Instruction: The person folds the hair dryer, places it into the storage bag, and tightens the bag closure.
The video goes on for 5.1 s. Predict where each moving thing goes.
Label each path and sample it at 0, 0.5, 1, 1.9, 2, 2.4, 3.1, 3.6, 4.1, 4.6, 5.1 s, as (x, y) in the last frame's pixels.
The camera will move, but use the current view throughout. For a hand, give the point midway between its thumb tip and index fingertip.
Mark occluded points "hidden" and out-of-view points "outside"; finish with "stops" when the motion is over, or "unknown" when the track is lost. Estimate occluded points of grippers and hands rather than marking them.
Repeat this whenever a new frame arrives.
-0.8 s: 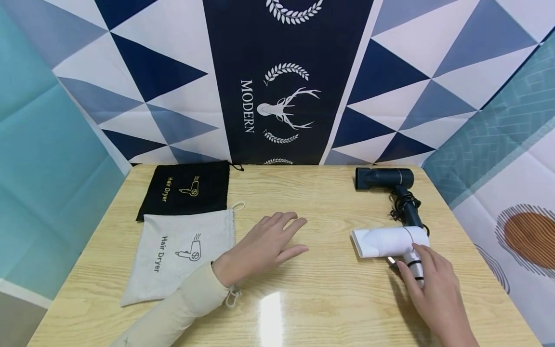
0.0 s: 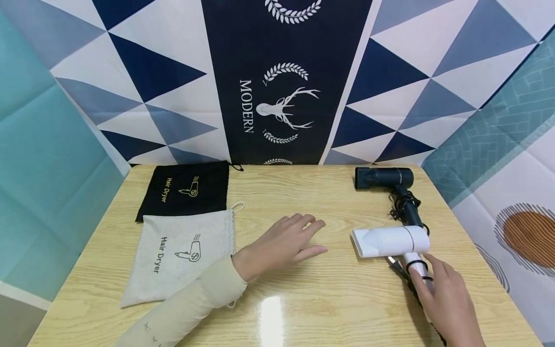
white folding hair dryer: (402, 246) (402, 246) (402, 245) (406, 246) (406, 246) (405, 245) (404, 242) (396, 238) (381, 236) (366, 234) (353, 236)
left hand: (333, 236) (347, 238) (362, 246) (386, 248) (385, 247) (382, 243) (378, 242) (371, 240) (360, 236) (348, 236) (337, 241)
right hand: (428, 262) (428, 266) (429, 267) (427, 267) (427, 267) (427, 267) (427, 267) (419, 263) (409, 261) (396, 257) (387, 258)

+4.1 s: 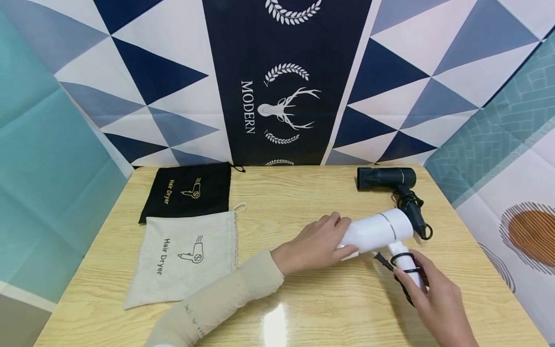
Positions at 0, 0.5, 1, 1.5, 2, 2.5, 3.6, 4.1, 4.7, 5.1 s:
white folding hair dryer: (383, 235) (369, 233) (356, 234) (343, 236) (326, 240) (310, 243) (301, 239) (301, 239) (304, 243) (302, 249)
left hand: (362, 236) (349, 236) (339, 241) (330, 243) (319, 246) (312, 245) (301, 236) (299, 237) (306, 239) (306, 246)
right hand: (412, 260) (399, 257) (389, 258) (377, 260) (366, 261) (351, 261) (341, 255) stops

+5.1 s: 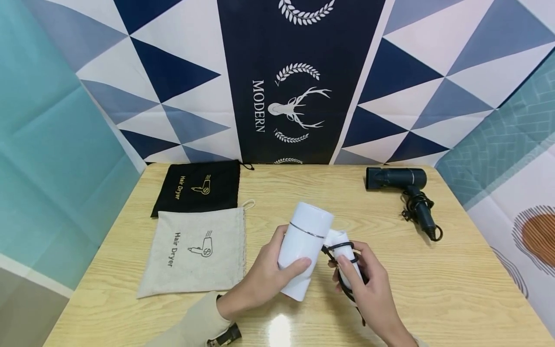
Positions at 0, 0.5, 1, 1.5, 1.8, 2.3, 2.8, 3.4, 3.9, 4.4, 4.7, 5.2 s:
white folding hair dryer: (310, 246) (305, 243) (304, 242) (302, 245) (302, 247) (303, 246) (299, 241) (309, 244) (320, 249) (317, 254) (317, 256) (327, 261)
light grey drawstring bag: (196, 250) (196, 250) (196, 250) (196, 250) (196, 250) (196, 250) (196, 250) (196, 250) (194, 247) (203, 246) (222, 252) (257, 264)
left hand: (315, 243) (307, 241) (308, 240) (307, 243) (307, 244) (307, 240) (301, 237) (284, 237) (251, 242) (257, 249) (264, 245) (285, 227)
right hand: (348, 251) (341, 247) (341, 244) (338, 245) (337, 243) (335, 244) (329, 254) (342, 254) (353, 259) (352, 262) (355, 262) (369, 267)

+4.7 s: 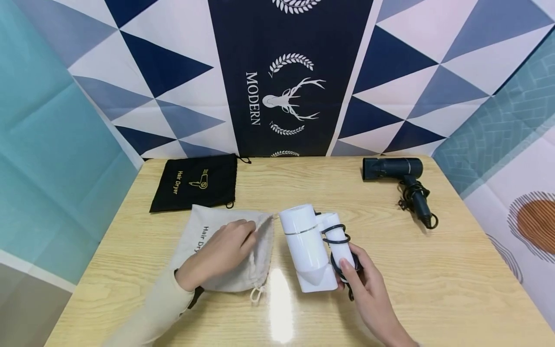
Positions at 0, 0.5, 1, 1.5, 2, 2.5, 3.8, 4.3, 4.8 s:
white folding hair dryer: (313, 247) (323, 251) (321, 259) (316, 256) (314, 252) (310, 245) (311, 235) (312, 232) (308, 229)
light grey drawstring bag: (219, 245) (252, 255) (275, 224) (281, 221) (285, 224) (283, 229) (290, 232) (289, 230) (286, 212)
left hand: (260, 238) (280, 219) (299, 199) (304, 208) (309, 208) (312, 210) (315, 211) stops
right hand: (350, 252) (364, 257) (359, 265) (354, 263) (346, 258) (334, 247) (324, 230) (318, 230) (314, 227)

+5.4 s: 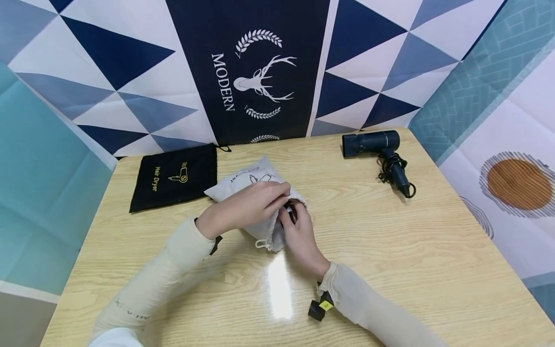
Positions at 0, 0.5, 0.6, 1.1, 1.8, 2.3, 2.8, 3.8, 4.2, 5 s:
left hand: (294, 201) (290, 200) (291, 200) (297, 200) (292, 208) (286, 210) (260, 221) (239, 232) (233, 228) (225, 231)
right hand: (289, 202) (292, 208) (293, 211) (295, 206) (291, 211) (292, 221) (322, 207) (316, 209) (317, 212) (338, 202)

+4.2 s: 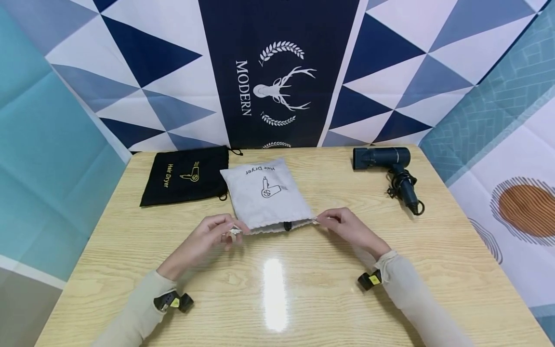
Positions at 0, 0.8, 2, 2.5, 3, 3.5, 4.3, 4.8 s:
left hand: (244, 230) (235, 233) (237, 232) (238, 221) (270, 212) (327, 187) (366, 155) (366, 164)
right hand: (326, 220) (347, 212) (367, 206) (419, 181) (421, 179) (418, 183) (418, 189) (419, 191)

